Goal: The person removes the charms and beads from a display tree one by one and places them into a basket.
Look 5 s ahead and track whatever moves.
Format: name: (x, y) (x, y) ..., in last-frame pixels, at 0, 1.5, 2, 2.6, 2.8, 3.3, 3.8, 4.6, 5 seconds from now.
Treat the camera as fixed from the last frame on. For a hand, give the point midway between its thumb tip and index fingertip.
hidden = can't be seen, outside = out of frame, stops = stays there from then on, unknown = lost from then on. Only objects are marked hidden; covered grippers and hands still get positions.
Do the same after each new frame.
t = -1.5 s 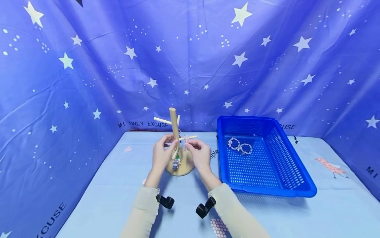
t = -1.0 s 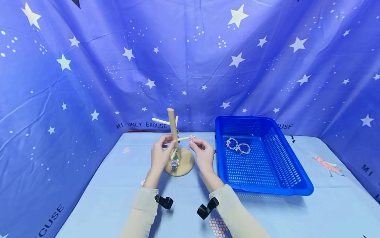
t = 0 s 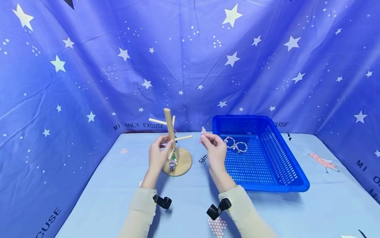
pink and purple bead bracelet: (203, 132) (251, 112) (254, 114) (247, 127) (246, 133) (247, 137) stops
right hand: (205, 136) (252, 114) (258, 115) (255, 127) (254, 131) (256, 136) (259, 122) (247, 119) (239, 121)

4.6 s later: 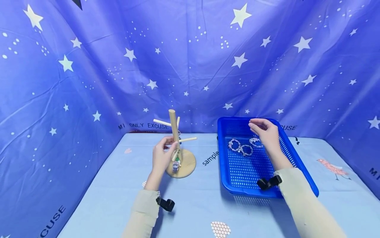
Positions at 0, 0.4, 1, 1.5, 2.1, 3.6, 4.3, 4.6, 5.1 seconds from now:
right hand: (254, 122) (245, 124) (232, 127) (223, 130) (218, 132) (196, 130) (188, 133) (187, 134) (192, 129)

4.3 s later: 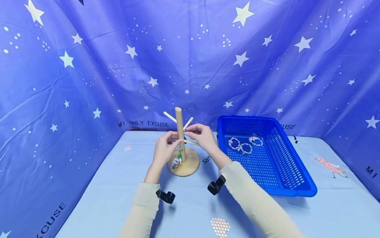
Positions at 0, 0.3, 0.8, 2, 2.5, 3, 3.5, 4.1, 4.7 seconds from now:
blue charm keychain: (185, 135) (185, 135) (187, 133) (203, 121) (219, 123) (230, 131) (232, 145) (231, 161) (229, 157)
right hand: (188, 131) (188, 132) (193, 127) (209, 117) (226, 118) (238, 126) (240, 140) (238, 154) (235, 151)

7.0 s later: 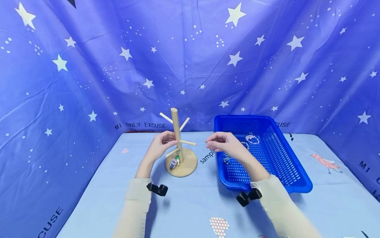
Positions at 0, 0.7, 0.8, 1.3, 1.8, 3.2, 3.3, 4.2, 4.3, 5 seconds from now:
pink charm keychain: (173, 162) (173, 162) (173, 162) (173, 162) (173, 162) (178, 166) (178, 166) (179, 171) (179, 173) (180, 176)
right hand: (210, 143) (198, 153) (196, 155) (182, 165) (183, 162) (184, 155) (184, 156) (182, 164) (182, 165) (184, 170)

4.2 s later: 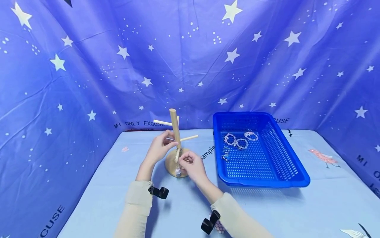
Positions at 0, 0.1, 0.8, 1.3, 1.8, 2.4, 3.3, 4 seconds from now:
pink charm keychain: (178, 168) (178, 169) (179, 172) (191, 167) (209, 156) (229, 140) (236, 146) (232, 152)
right hand: (181, 161) (181, 162) (183, 166) (197, 161) (216, 148) (236, 132) (241, 137) (238, 144)

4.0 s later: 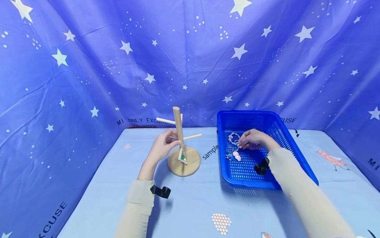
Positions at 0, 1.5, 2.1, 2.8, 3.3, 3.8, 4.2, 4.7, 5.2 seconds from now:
right hand: (242, 144) (238, 141) (231, 138) (218, 140) (202, 143) (190, 150) (189, 149) (187, 152) (186, 154)

